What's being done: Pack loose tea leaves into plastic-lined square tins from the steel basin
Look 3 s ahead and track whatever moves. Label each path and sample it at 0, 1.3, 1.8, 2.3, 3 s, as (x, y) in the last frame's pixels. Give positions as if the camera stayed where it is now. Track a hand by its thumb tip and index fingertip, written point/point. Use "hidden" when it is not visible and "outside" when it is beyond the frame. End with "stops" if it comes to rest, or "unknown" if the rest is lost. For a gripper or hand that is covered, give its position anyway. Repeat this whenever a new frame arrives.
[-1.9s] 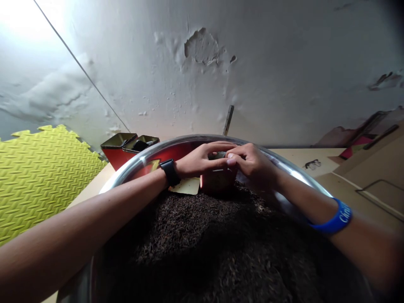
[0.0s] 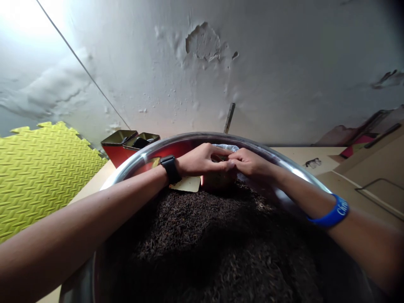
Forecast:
left hand: (235, 167)/(238, 166) (251, 240)/(249, 209) (255, 260)/(250, 219) (258, 257)/(247, 222) (254, 243)/(245, 229)
right hand: (225, 164)/(235, 175) (221, 159)/(221, 143) (221, 163)/(218, 146) stops

